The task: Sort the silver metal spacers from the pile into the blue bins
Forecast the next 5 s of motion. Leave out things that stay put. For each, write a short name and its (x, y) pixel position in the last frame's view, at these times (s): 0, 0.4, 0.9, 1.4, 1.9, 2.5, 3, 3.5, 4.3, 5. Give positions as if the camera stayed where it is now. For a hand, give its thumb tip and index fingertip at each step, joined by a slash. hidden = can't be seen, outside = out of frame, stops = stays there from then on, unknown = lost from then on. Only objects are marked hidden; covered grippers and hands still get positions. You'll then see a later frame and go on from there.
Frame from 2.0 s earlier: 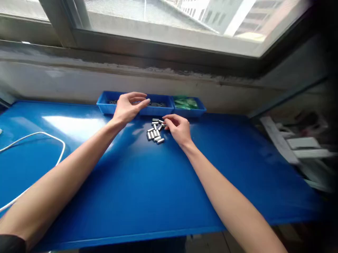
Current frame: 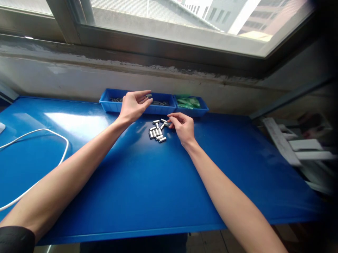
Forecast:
silver metal spacer: (151, 134) (151, 134) (151, 134) (151, 134) (152, 128) (157, 123) (148, 99) hidden hidden hidden
silver metal spacer: (156, 122) (156, 122) (156, 122) (156, 122) (156, 122) (156, 122) (156, 122) (152, 122) (146, 124) (156, 109)
left hand: (154, 99)/(152, 92) (159, 115)/(161, 114) (147, 131)/(151, 129) (149, 135)/(155, 130) (148, 130)/(153, 129) (157, 128)/(160, 123) (153, 100)/(150, 92) (153, 123)/(168, 122) (146, 127)/(151, 126) (158, 112)/(157, 109)
right hand: (170, 117)/(167, 116) (170, 118)/(167, 116) (171, 118)/(167, 117) (171, 117)/(167, 117) (170, 118)/(167, 117) (170, 118)/(166, 117) (170, 118)/(166, 117) (175, 116)/(171, 115) (163, 122)/(160, 122) (165, 119)/(162, 121)

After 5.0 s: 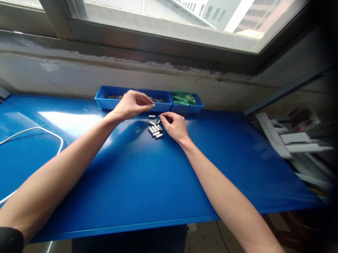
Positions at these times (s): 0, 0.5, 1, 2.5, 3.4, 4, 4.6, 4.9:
silver metal spacer: (152, 117) (152, 117) (151, 117) (156, 106) hidden hidden hidden hidden
silver metal spacer: hidden hidden hidden (164, 119) (159, 113) (158, 111) (153, 100) hidden
left hand: (154, 108)/(153, 105) (151, 108)/(157, 105) (148, 119)/(155, 121) (154, 109)/(157, 109) (158, 117)/(159, 114) (161, 113)/(157, 113) (156, 102)/(154, 101) (159, 116)/(160, 114)
right hand: (161, 116)/(158, 118) (163, 117)/(159, 115) (165, 116)/(161, 115) (165, 120)/(162, 117) (163, 114)/(164, 110) (163, 114)/(163, 111) (165, 124)/(157, 118) (161, 119)/(160, 117)

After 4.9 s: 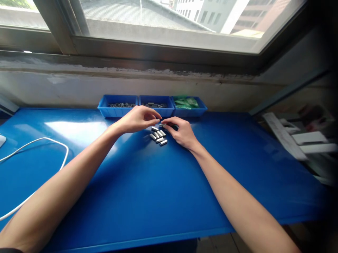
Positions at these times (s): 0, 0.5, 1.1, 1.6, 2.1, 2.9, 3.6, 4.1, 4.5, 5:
silver metal spacer: (162, 126) (164, 120) (143, 100) hidden hidden hidden hidden hidden hidden hidden
silver metal spacer: (155, 129) (155, 129) (155, 129) (155, 129) (153, 126) (155, 114) hidden hidden hidden hidden
silver metal spacer: (153, 137) (153, 137) (153, 137) (153, 137) (153, 137) (153, 137) (153, 137) (153, 133) (152, 132) (159, 125)
left hand: (160, 122)/(161, 120) (165, 123)/(164, 118) (145, 98)/(142, 97) (150, 129)/(155, 126) (151, 128)/(151, 126) (159, 113)/(153, 114) (155, 134)/(157, 129) (151, 138)/(152, 134) (149, 136)/(153, 132) (157, 133)/(160, 123)
right hand: (163, 125)/(161, 123) (167, 116)/(166, 118) (160, 122)/(160, 124) (161, 122)/(160, 123) (161, 122)/(160, 124) (161, 123)/(160, 125) stops

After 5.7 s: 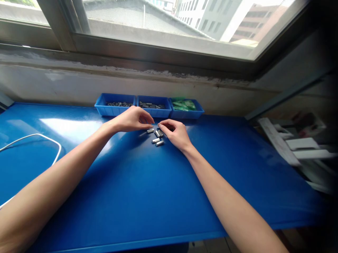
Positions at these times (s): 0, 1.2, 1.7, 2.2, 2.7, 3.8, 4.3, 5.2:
silver metal spacer: (151, 131) (153, 112) hidden hidden hidden hidden hidden hidden
silver metal spacer: (160, 133) (160, 133) (160, 133) (160, 133) (152, 126) (150, 106) hidden hidden
silver metal spacer: (156, 141) (156, 141) (156, 141) (156, 141) (156, 141) (156, 141) (156, 141) (152, 134)
left hand: (154, 128)/(154, 125) (155, 114)/(153, 111) (157, 125)/(160, 122) (148, 134)/(166, 135) (153, 130)/(156, 128) (157, 109)/(155, 103) (161, 133)/(162, 127) (153, 135)/(161, 130)
right hand: (159, 125)/(158, 126) (159, 126)/(158, 126) (161, 123)/(159, 124) (172, 116)/(170, 120) (169, 118)/(167, 121) (167, 119)/(165, 122) stops

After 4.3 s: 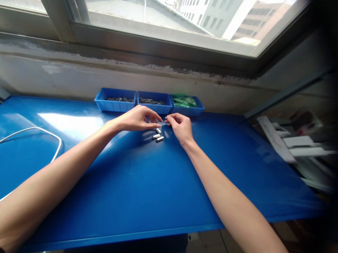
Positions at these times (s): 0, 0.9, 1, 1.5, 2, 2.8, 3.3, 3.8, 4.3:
silver metal spacer: (156, 136) (152, 130) (152, 129) (156, 118) (151, 100) hidden hidden hidden hidden
silver metal spacer: (158, 131) (158, 131) (158, 131) (158, 131) (158, 131) (155, 128) (155, 127) stops
silver metal spacer: (160, 139) (160, 139) (160, 139) (160, 139) (160, 139) (161, 133) (162, 122) (160, 119) (159, 104)
left hand: (162, 129)/(162, 123) (153, 131)/(162, 127) (152, 131)/(163, 125) (157, 123)/(162, 113) (155, 102)/(151, 100) (153, 130)/(155, 128) (155, 131)/(153, 128) (156, 132)/(154, 127) (157, 126)/(153, 125)
right hand: (167, 116)/(166, 119) (166, 117)/(164, 120) (167, 116)/(165, 119) (168, 115)/(166, 118) (167, 116)/(165, 119) (159, 138)/(160, 130) (162, 124)/(164, 122) (163, 121)/(163, 117) (160, 104)/(163, 99)

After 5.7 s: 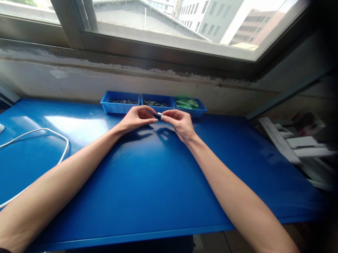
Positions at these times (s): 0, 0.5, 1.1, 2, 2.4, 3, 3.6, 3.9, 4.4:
silver metal spacer: (159, 115) (166, 107) hidden hidden hidden hidden hidden hidden hidden
left hand: (159, 122)/(156, 115) (155, 113)/(152, 115) (150, 120)/(149, 122) (151, 125)/(150, 126) (151, 125)/(150, 126) (150, 125)/(150, 126) (150, 126)/(150, 127) (151, 126)/(150, 127) (149, 113)/(157, 106)
right hand: (161, 117)/(163, 114) (168, 110)/(166, 107) (160, 126)/(167, 133) (160, 126)/(167, 133) (160, 125)/(166, 133) (160, 125)/(169, 133) (160, 126)/(168, 133) (161, 126)/(167, 133) (168, 118)/(166, 108)

